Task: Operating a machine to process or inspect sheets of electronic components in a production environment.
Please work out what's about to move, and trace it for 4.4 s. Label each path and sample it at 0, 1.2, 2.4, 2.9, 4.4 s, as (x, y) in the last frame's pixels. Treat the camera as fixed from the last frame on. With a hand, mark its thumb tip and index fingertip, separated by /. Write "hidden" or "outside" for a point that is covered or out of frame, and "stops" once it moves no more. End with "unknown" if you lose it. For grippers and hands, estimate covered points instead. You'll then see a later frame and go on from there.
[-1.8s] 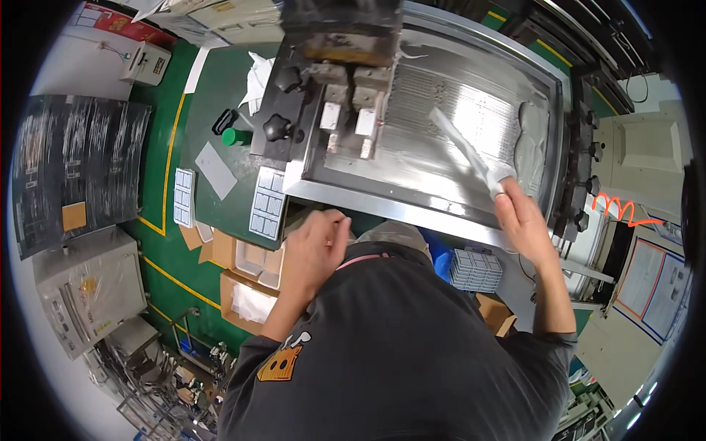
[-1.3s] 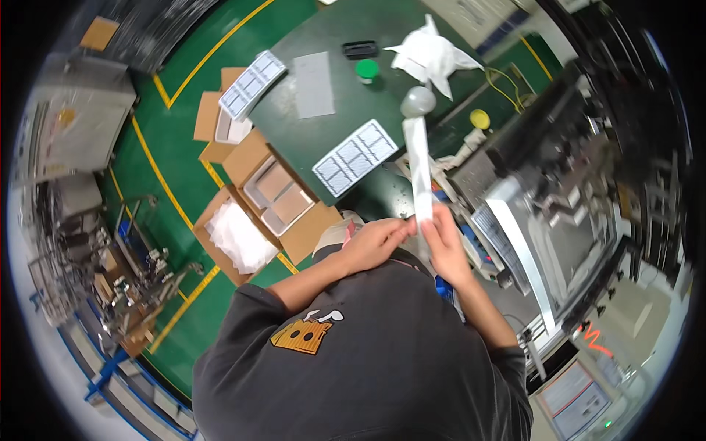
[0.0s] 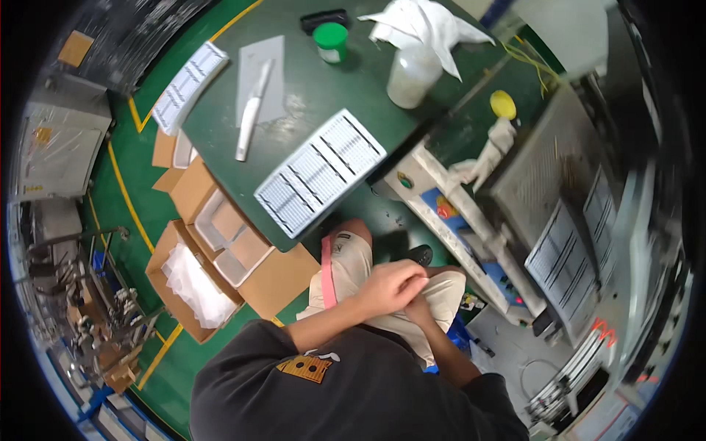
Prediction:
white circuit panel with black grid: (560, 262) (560, 262) (504, 302) (486, 314) (518, 292)
white circuit panel with black grid: (601, 220) hidden (596, 242) (586, 215) (563, 273)
left hand: (415, 275)/(416, 271) (398, 292)/(397, 288) (460, 306)/(466, 295) (440, 322)/(451, 314) (466, 308)/(472, 289)
right hand: (401, 292)/(400, 289) (431, 318)/(432, 317) (596, 275)/(619, 257) (588, 280)/(609, 254) (543, 345)/(599, 307)

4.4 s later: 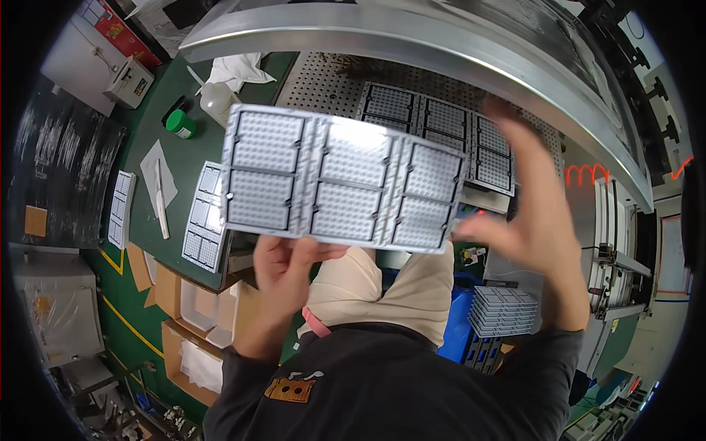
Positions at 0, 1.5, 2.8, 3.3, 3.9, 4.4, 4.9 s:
left hand: (307, 234)/(310, 215) (348, 100)/(336, 80) (350, 89)/(346, 82) (318, 172)/(329, 160) (386, 281)/(395, 277) (368, 259)/(372, 249) (365, 228)/(344, 213)
right hand: (457, 218)/(484, 113) (560, 177)/(573, 149) (542, 147)/(542, 137) (555, 237)/(557, 224) (498, 232)/(511, 230) (439, 261)/(434, 268) (426, 252)/(427, 252)

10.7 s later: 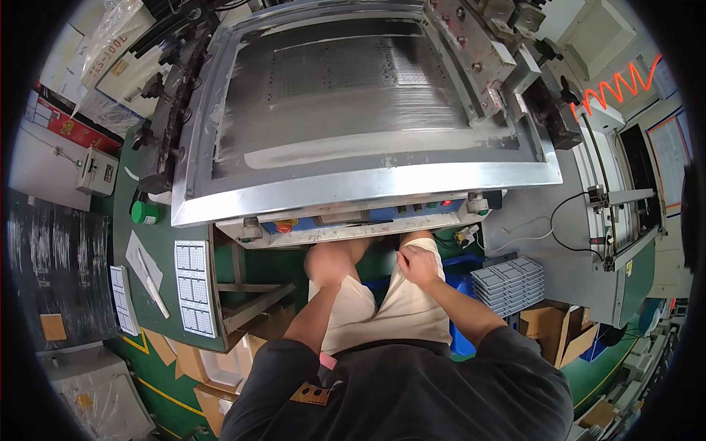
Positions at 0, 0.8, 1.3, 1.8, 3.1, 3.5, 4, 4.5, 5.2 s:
white circuit panel with black grid: hidden hidden hidden (369, 64) (371, 165) stops
white circuit panel with black grid: hidden (352, 173) (347, 281) (324, 301) (330, 250) (328, 168) (328, 93) (341, 88) hidden
left hand: (339, 251)/(318, 244) (353, 265)/(339, 248) (342, 334)/(342, 301) (321, 351)/(316, 319) (342, 310)/(339, 268) (270, 133)/(262, 111) (242, 124)/(232, 110) (242, 104)/(237, 86) (264, 110)/(252, 88)
right hand: (400, 254)/(405, 257) (385, 183)/(368, 188) (381, 323)/(377, 315) (411, 107)/(413, 45) (388, 294)/(338, 212) (412, 119)/(418, 74) (402, 124)/(375, 76) (494, 125)/(491, 90) (485, 92)/(487, 76)

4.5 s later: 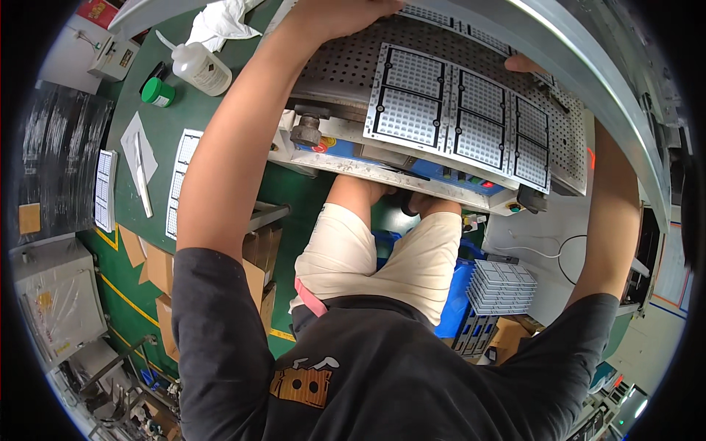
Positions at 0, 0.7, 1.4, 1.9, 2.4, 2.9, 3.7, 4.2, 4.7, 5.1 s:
white circuit panel with black grid: (477, 121) (477, 121) (477, 121) (477, 121) (481, 117) (456, 242) (505, 325) (510, 338) (507, 316) (582, 304)
left hand: outside (368, 10)/outside (350, 4)/outside (360, 164)/(361, 143) (405, 120)/(413, 122) (396, 279)/(401, 265) (386, 341)/(417, 299) (383, 347)/(412, 299) (386, 336)/(412, 300) (447, 300)/(469, 268)
right hand: (581, 144)/(591, 115) (570, 109)/(576, 97) (575, 108)/(581, 97) (537, 230)/(540, 223) (491, 199)/(508, 204) (455, 284)/(455, 253) (519, 319)/(507, 287) (518, 325)/(509, 294) (470, 365)/(455, 340) (519, 349)/(512, 325)

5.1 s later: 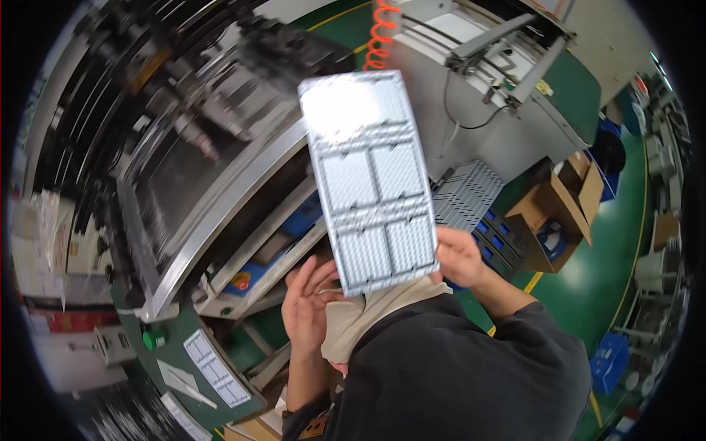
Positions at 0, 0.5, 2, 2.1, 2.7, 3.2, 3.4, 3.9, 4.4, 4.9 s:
white circuit panel with black grid: (373, 176) (497, 71) (495, 74) (495, 74) (495, 74) (495, 74) (495, 74) (495, 74) (495, 74) hidden
white circuit panel with black grid: (215, 370) (215, 370) (226, 364) (227, 365) (266, 363) (287, 353) (287, 344) (272, 288) (307, 278) (333, 287)
thin white separator paper: hidden hidden hidden hidden (246, 376) outside outside stops
left hand: (304, 298)/(316, 262) (345, 287)/(355, 264) (253, 374)/(231, 368) (256, 371)/(233, 365) (251, 387)/(249, 376) outside outside (286, 346)/(287, 332) (290, 324)/(293, 311) (311, 329)/(319, 316)
right hand: (441, 249)/(415, 243) (502, 106)/(492, 102) (286, 331)/(284, 328) (260, 351)/(260, 346) (269, 355)/(259, 351) (287, 346)/(279, 339) (285, 330)/(283, 327) (298, 281)/(281, 270) (362, 242)/(350, 230) (287, 154)/(284, 130)

